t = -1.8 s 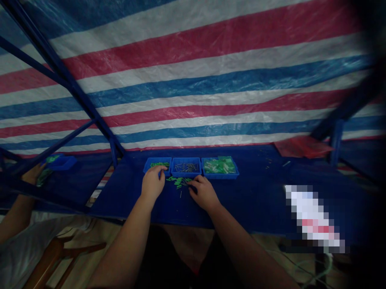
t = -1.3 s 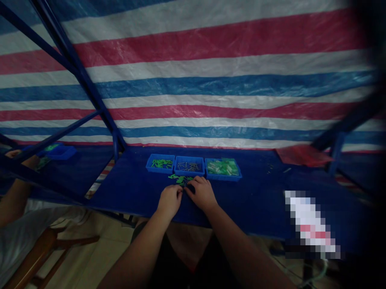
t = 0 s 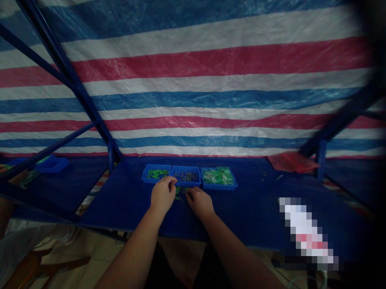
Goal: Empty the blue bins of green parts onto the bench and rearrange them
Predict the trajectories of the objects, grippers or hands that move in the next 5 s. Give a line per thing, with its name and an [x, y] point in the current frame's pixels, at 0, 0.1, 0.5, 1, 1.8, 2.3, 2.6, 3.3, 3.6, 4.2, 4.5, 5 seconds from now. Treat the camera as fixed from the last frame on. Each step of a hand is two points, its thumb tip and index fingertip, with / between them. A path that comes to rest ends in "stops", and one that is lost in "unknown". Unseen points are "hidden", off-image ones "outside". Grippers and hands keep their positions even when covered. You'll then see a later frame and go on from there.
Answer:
left hand: [172, 184]/[177, 181] [173, 196]/[178, 192] [176, 199]/[180, 199] [174, 172]/[180, 165] [184, 194]/[188, 192] [179, 180]/[186, 178] [179, 199]/[182, 193] [159, 175]/[164, 169] [184, 196]/[189, 192] [173, 189]/[178, 185] [184, 198]/[190, 195] [166, 184]/[171, 180]
right hand: [188, 193]/[187, 194] [188, 193]/[187, 195] [195, 176]/[192, 174] [199, 190]/[195, 190] [189, 193]/[187, 195] [195, 193]/[192, 190] [191, 194]/[191, 194] [194, 191]/[192, 193] [190, 196]/[187, 197] [194, 194]/[193, 194] [189, 198]/[187, 198] [190, 194]/[187, 192]

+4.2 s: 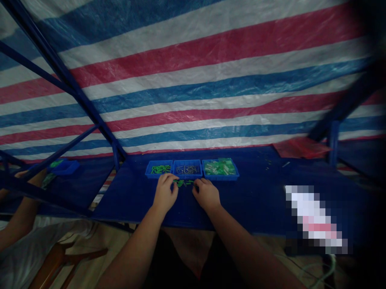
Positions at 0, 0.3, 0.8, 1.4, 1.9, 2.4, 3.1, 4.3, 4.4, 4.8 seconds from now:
left hand: [174, 182]/[179, 178] [186, 190]/[192, 187] [167, 178]/[172, 174] [185, 189]/[188, 188] [159, 174]/[164, 172] [185, 186]/[188, 187] [179, 189]/[183, 185] [179, 187]/[182, 184] [178, 187]/[180, 185] [171, 185]/[174, 184]
right hand: [196, 186]/[195, 186] [191, 190]/[189, 190] [192, 186]/[189, 185] [191, 188]/[189, 185] [194, 186]/[192, 183] [190, 187]/[185, 186] [192, 188]/[188, 185] [194, 185]/[192, 187] stops

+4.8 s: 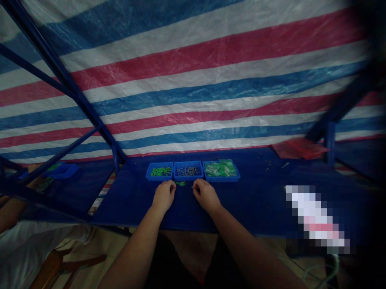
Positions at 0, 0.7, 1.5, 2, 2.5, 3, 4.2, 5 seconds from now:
left hand: [172, 188]/[175, 187] [185, 195]/[189, 191] [174, 184]/[180, 179] [178, 198]/[182, 193] [174, 207]/[180, 206] [174, 207]/[172, 210] [177, 175]/[181, 173] [179, 191]/[181, 193]
right hand: [197, 187]/[195, 188] [193, 191]/[193, 192] [195, 189]/[195, 188] [195, 187]/[193, 188] [193, 173]/[190, 168] [187, 192]/[185, 194] [201, 184]/[200, 185] [200, 186]/[199, 186]

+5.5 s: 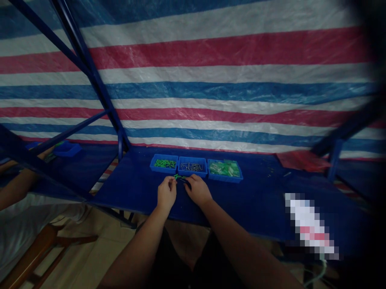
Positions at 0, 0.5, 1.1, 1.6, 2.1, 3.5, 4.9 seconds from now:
left hand: [175, 181]/[176, 180] [168, 168]/[170, 165] [173, 176]/[175, 173] [174, 177]/[175, 176] [168, 169]/[170, 165] [177, 180]/[178, 180] [170, 172]/[174, 166]
right hand: [187, 184]/[185, 179] [188, 181]/[187, 183] [197, 175]/[196, 169] [186, 184]/[183, 181] [187, 183]/[186, 183] [189, 183]/[187, 181] [185, 189]/[179, 187]

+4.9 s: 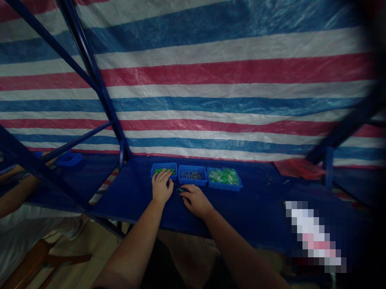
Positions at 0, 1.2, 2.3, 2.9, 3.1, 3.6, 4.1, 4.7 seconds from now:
left hand: [170, 180]/[174, 175] [182, 186]/[185, 180] [164, 176]/[165, 175] [184, 190]/[185, 190] [184, 188]/[184, 190] [179, 185]/[182, 172] [181, 184]/[183, 178] [177, 185]/[181, 182]
right hand: [186, 197]/[179, 196] [192, 187]/[189, 188] [200, 182]/[199, 180] [196, 185]/[193, 183] [187, 191]/[184, 188] [205, 179]/[204, 172] [197, 184]/[195, 181] [197, 188]/[194, 188]

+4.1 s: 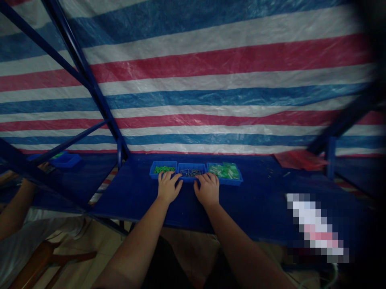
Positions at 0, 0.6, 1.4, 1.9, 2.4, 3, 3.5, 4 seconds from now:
small green plastic part: hidden hidden hidden hidden hidden hidden [185, 176] [168, 163]
left hand: [181, 180]/[182, 174] [177, 182]/[180, 179] [178, 182]/[181, 179] [180, 181]/[183, 179] [168, 177]/[170, 174] [179, 181]/[180, 177] [179, 180]/[181, 178] [174, 180]/[174, 178]
right hand: [197, 180]/[195, 177] [197, 184]/[193, 185] [195, 182]/[192, 181] [184, 181]/[181, 180] [191, 185]/[190, 183] [192, 184]/[188, 180] [188, 177]/[188, 177] [170, 165]/[170, 165]

